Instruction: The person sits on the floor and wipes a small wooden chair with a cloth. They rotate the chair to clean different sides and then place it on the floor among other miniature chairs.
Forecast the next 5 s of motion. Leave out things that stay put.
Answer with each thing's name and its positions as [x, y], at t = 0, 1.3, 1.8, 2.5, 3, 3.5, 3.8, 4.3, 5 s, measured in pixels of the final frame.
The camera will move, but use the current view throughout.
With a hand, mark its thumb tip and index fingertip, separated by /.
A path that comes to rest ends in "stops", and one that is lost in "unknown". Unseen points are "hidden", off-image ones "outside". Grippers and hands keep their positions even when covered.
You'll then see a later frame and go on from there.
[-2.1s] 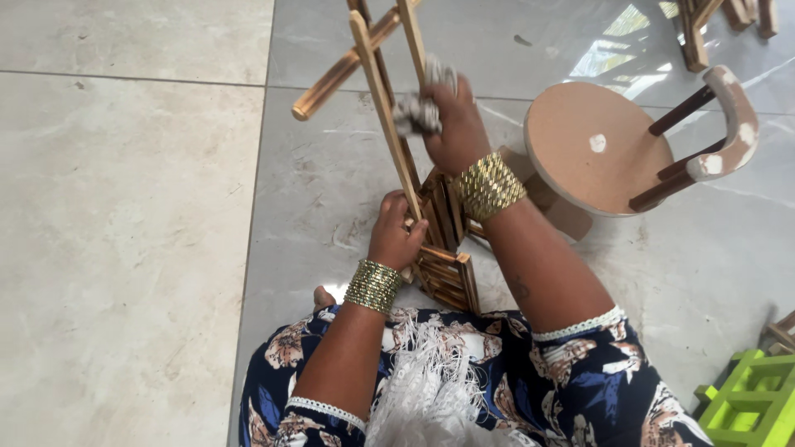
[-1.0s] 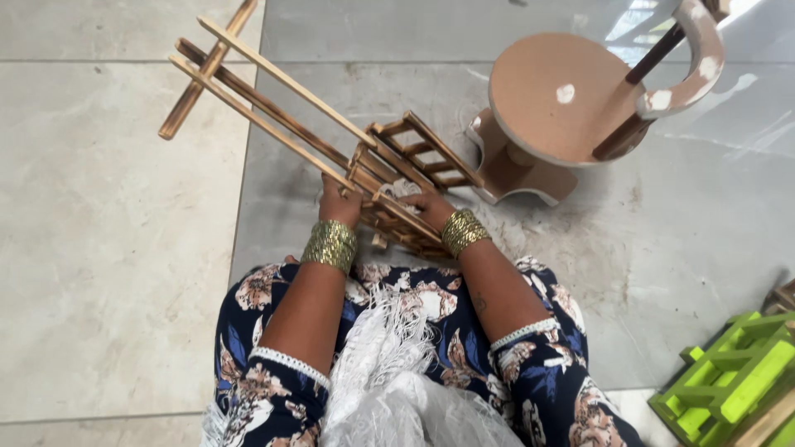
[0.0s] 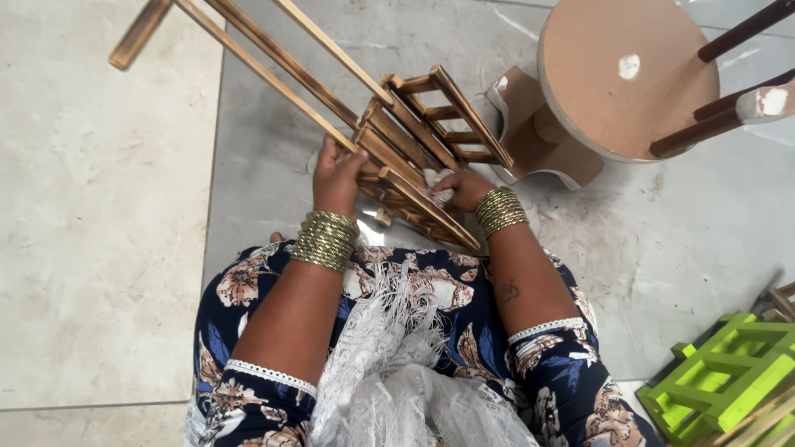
scorched wooden toy cart with long poles: [373, 134] [368, 140] [365, 131] [388, 129] [402, 133] [404, 141] [394, 130] [395, 126] [395, 136]
grey-white wiping cloth: [439, 184] [400, 181] [472, 192] [481, 145] [509, 156] [516, 155] [573, 123] [491, 128] [473, 116]
left hand: [363, 155]/[346, 129] [345, 148]/[342, 146] [344, 145]/[337, 142] [372, 159]/[355, 153] [388, 160]/[374, 149] [406, 162]/[376, 138] [397, 152]/[384, 154] [397, 152]/[386, 151] [399, 163]/[386, 158]
right hand: [444, 211]/[429, 192] [387, 208]/[391, 182] [461, 219]/[463, 182] [458, 155]/[485, 112] [482, 152]/[497, 131] [493, 141]/[523, 130] [536, 119]/[562, 101] [481, 132]/[507, 98] [484, 124]/[510, 88]

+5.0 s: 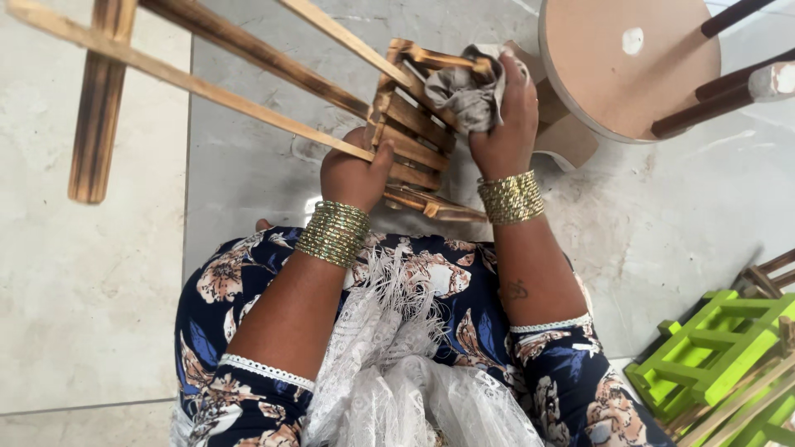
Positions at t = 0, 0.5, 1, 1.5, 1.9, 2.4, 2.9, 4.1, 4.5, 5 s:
scorched wooden toy cart with long poles: [385, 114] [364, 110] [364, 110] [372, 109] [368, 113] [379, 115] [382, 116] [365, 106] [369, 108] [341, 105]
grey-white wiping cloth: [467, 93] [491, 134] [504, 119] [494, 92] [462, 133] [415, 150] [400, 150] [440, 159] [463, 165] [426, 163]
left hand: [389, 143]/[375, 138] [364, 136]/[351, 133] [362, 136]/[353, 130] [372, 140]/[358, 136] [367, 139]/[361, 137] [381, 144]/[377, 134] [398, 157]/[383, 141] [365, 138]/[362, 132] [369, 136]/[365, 130] [354, 129]/[352, 132]
right hand: [479, 101]/[507, 63] [499, 126]/[516, 113] [489, 120]/[507, 93] [479, 120]/[492, 84] [466, 148]/[484, 119] [431, 171]/[416, 150] [424, 164]/[403, 130] [445, 173]/[434, 148] [472, 170]/[449, 130] [432, 175]/[428, 144]

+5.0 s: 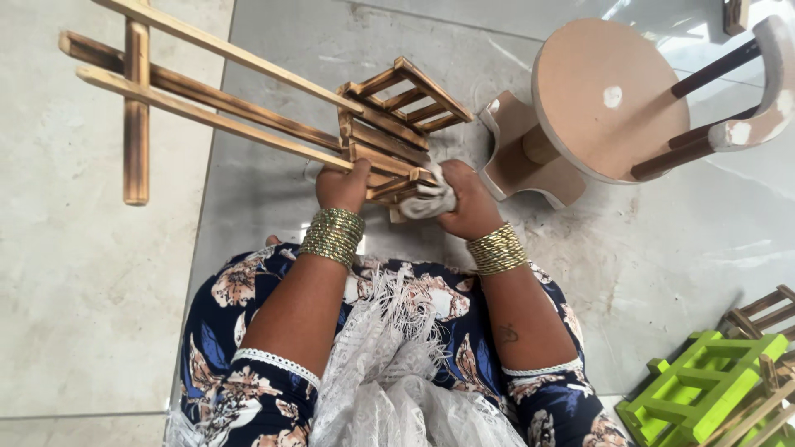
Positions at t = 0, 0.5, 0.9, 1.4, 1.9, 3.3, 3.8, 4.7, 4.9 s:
scorched wooden toy cart with long poles: [354, 139] [347, 149] [342, 154] [343, 154] [349, 156] [344, 160] [344, 151] [388, 140] [383, 139]
grey-white wiping cloth: [430, 195] [451, 170] [407, 182] [432, 185] [455, 174] [445, 188] [416, 201] [415, 177] [446, 158]
left hand: [364, 160]/[362, 164] [360, 161]/[367, 174] [358, 165]/[369, 171] [360, 159]/[370, 174] [364, 163]/[375, 174] [361, 165]/[368, 174] [363, 165]/[369, 175] [384, 176]/[382, 156] [381, 172]/[376, 153]
right hand: [435, 206]/[432, 177] [456, 187]/[457, 156] [408, 215]/[392, 197] [430, 187]/[434, 172] [455, 184]/[457, 167] [448, 193]/[444, 179] [426, 209]/[413, 191] [420, 185]/[421, 165] [433, 171]/[440, 167]

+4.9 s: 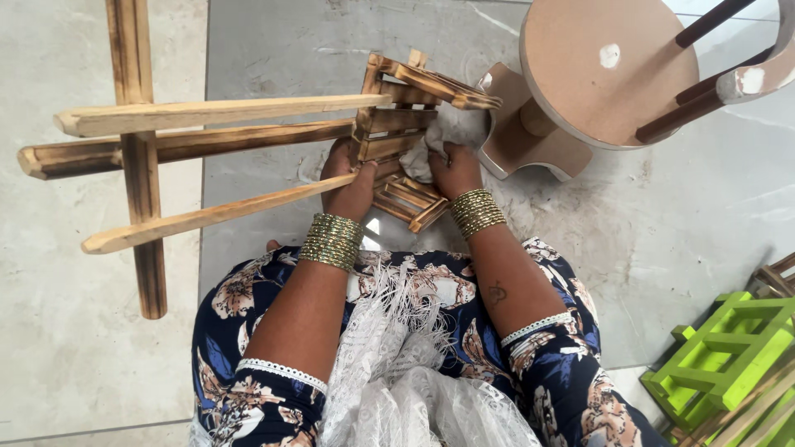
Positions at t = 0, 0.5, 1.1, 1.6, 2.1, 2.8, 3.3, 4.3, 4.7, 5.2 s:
scorched wooden toy cart with long poles: [370, 128] [374, 127] [384, 138] [375, 132] [369, 137] [357, 139] [363, 141] [360, 137] [366, 137] [370, 140]
grey-white wiping cloth: [441, 139] [416, 157] [471, 170] [435, 174] [373, 236] [458, 176] [461, 172] [476, 186] [464, 189] [455, 201]
left hand: [372, 162]/[365, 143] [372, 162]/[369, 144] [369, 168]/[364, 140] [374, 155]/[299, 129] [309, 126]/[311, 133] [305, 143]/[281, 121] [323, 151]/[291, 125] [317, 143]/[283, 131] [332, 144]/[291, 126] [338, 149]/[293, 125]
right hand: [428, 154]/[436, 149] [424, 159]/[427, 137] [502, 147]/[489, 127] [445, 168]/[443, 146] [362, 258]/[380, 230] [463, 171]/[471, 150] [463, 164]/[479, 147] [487, 163]/[514, 147] [481, 156]/[486, 146] [467, 166]/[470, 156]

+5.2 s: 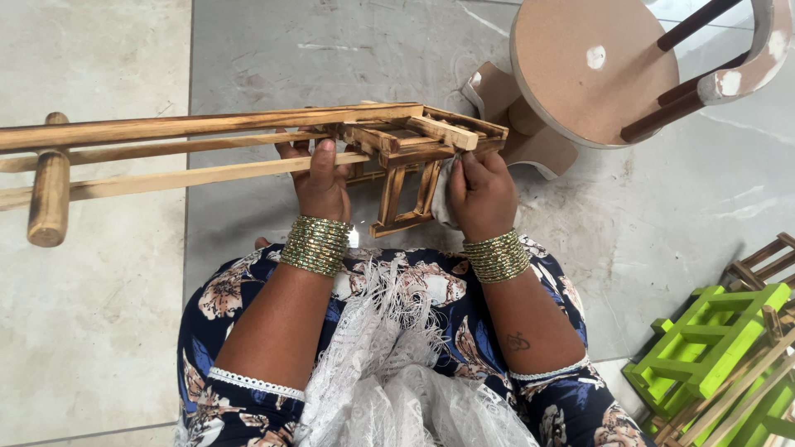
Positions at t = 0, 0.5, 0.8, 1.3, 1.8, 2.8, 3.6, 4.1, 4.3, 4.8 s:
scorched wooden toy cart with long poles: [360, 137] [361, 137] [365, 137] [364, 139] [345, 135] [371, 128] [349, 127] [357, 134] [363, 135] [398, 160]
grey-white wiping cloth: [445, 199] [453, 189] [447, 196] [444, 200] [456, 175] [425, 161] [413, 171] [422, 168] [441, 191] [481, 136]
left hand: [328, 145]/[281, 120] [332, 145]/[285, 118] [339, 147]/[287, 117] [330, 152]/[292, 123] [338, 192]/[266, 100] [406, 192]/[371, 126] [377, 178]/[339, 114] [387, 188]/[355, 116] [387, 187]/[354, 116] [399, 215]/[390, 134]
right hand: [457, 163]/[460, 153] [471, 155]/[472, 143] [455, 162]/[458, 152] [448, 164]/[455, 165] [483, 151]/[490, 142] [413, 187]/[412, 158] [409, 194]/[404, 171] [418, 189]/[418, 173] [445, 214]/[440, 200] [471, 150]/[474, 132]

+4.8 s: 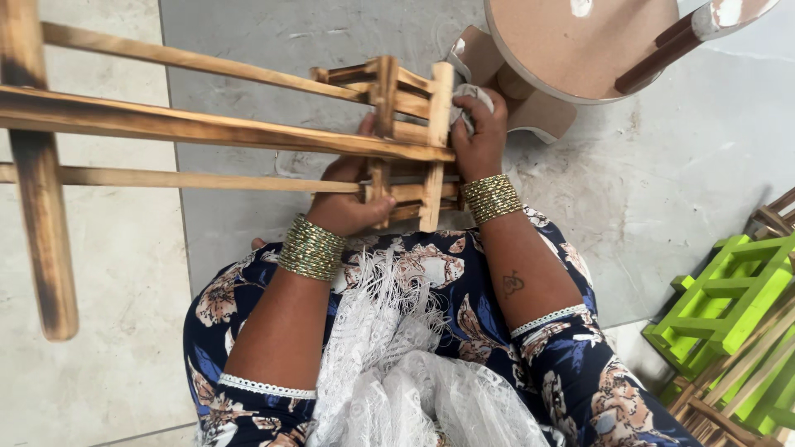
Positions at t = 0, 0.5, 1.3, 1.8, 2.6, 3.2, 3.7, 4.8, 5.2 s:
scorched wooden toy cart with long poles: [379, 143] [338, 115] [396, 135] [375, 124] [335, 132] [350, 139] [312, 143] [297, 137] [295, 136]
grey-white wiping cloth: [468, 106] [438, 146] [460, 124] [449, 137] [428, 137] [426, 154] [401, 158] [430, 148] [468, 135]
left hand: [388, 199]/[367, 117] [364, 165]/[337, 109] [378, 175]/[341, 116] [349, 170]/[267, 121] [270, 151]/[234, 121] [304, 153]/[237, 153] [272, 136]/[232, 151] [265, 147]/[243, 153] [271, 146]/[270, 141]
right hand: [460, 122]/[461, 103] [442, 160]/[439, 144] [446, 125]/[451, 110] [429, 137]/[450, 121] [409, 154]/[411, 133] [416, 156]/[421, 150] [390, 196]/[383, 186] [420, 154]/[440, 131] [472, 148]/[476, 114]

